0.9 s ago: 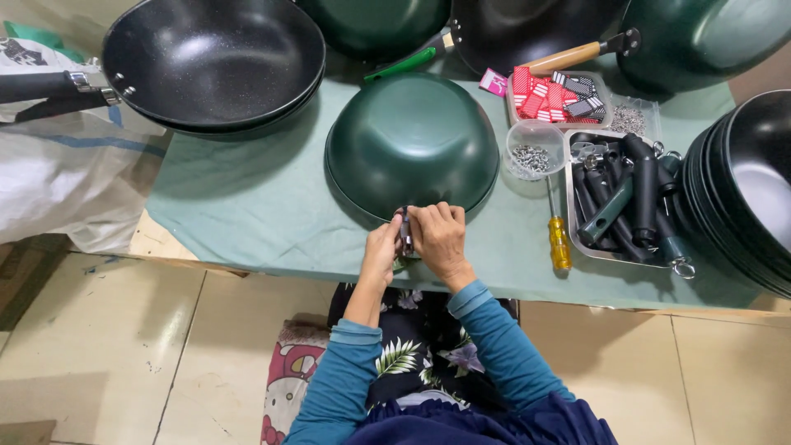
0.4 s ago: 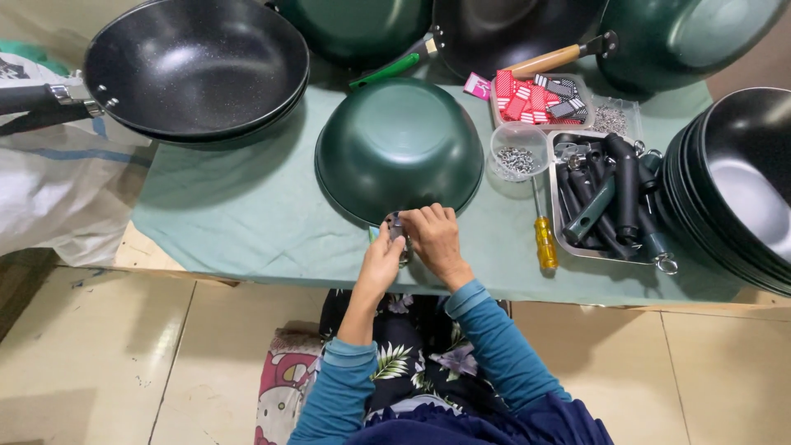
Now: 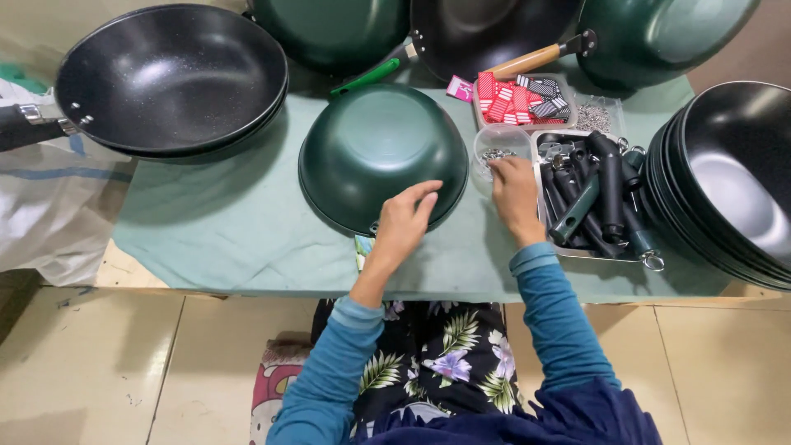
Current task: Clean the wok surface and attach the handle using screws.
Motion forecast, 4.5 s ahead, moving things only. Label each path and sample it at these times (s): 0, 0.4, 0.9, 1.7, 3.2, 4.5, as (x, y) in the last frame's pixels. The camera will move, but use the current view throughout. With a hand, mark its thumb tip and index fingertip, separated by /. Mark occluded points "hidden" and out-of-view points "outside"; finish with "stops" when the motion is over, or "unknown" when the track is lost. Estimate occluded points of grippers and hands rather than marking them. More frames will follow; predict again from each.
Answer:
left hand: (432, 194)/(441, 183) (482, 155)/(490, 155) (471, 148)/(476, 156) (470, 153)/(469, 157) (481, 158)/(483, 156) (359, 240)/(354, 232)
right hand: (493, 168)/(488, 165) (504, 157)/(491, 148) (485, 171)/(487, 159) (486, 169)/(483, 165) (482, 157)/(484, 163) (425, 244)/(429, 243)

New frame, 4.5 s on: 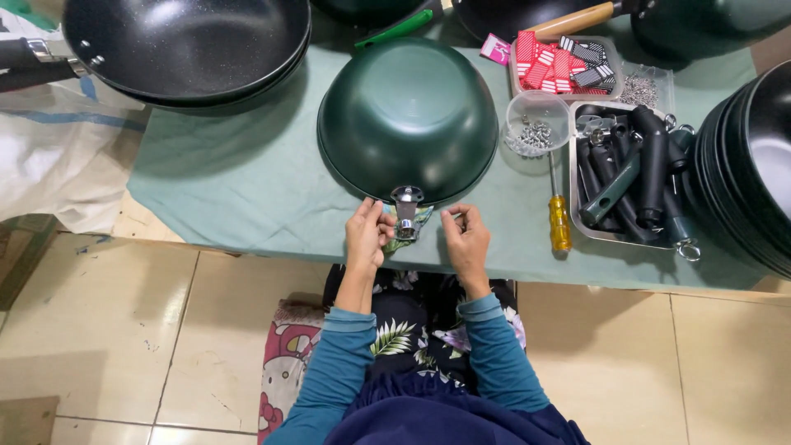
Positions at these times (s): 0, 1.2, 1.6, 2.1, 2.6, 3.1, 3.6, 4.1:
chrome handle bracket: (407, 209) (412, 198) stops
left hand: (378, 204)/(373, 196) (398, 200)/(387, 184) (401, 201)/(393, 185) (403, 196)/(396, 185) stops
right hand: (447, 213)/(451, 212) (475, 221)/(472, 192) (466, 222)/(466, 195) (452, 215)/(450, 197) (437, 201)/(444, 195) (431, 196)/(433, 185) (433, 183)/(433, 174) (434, 182)/(434, 178)

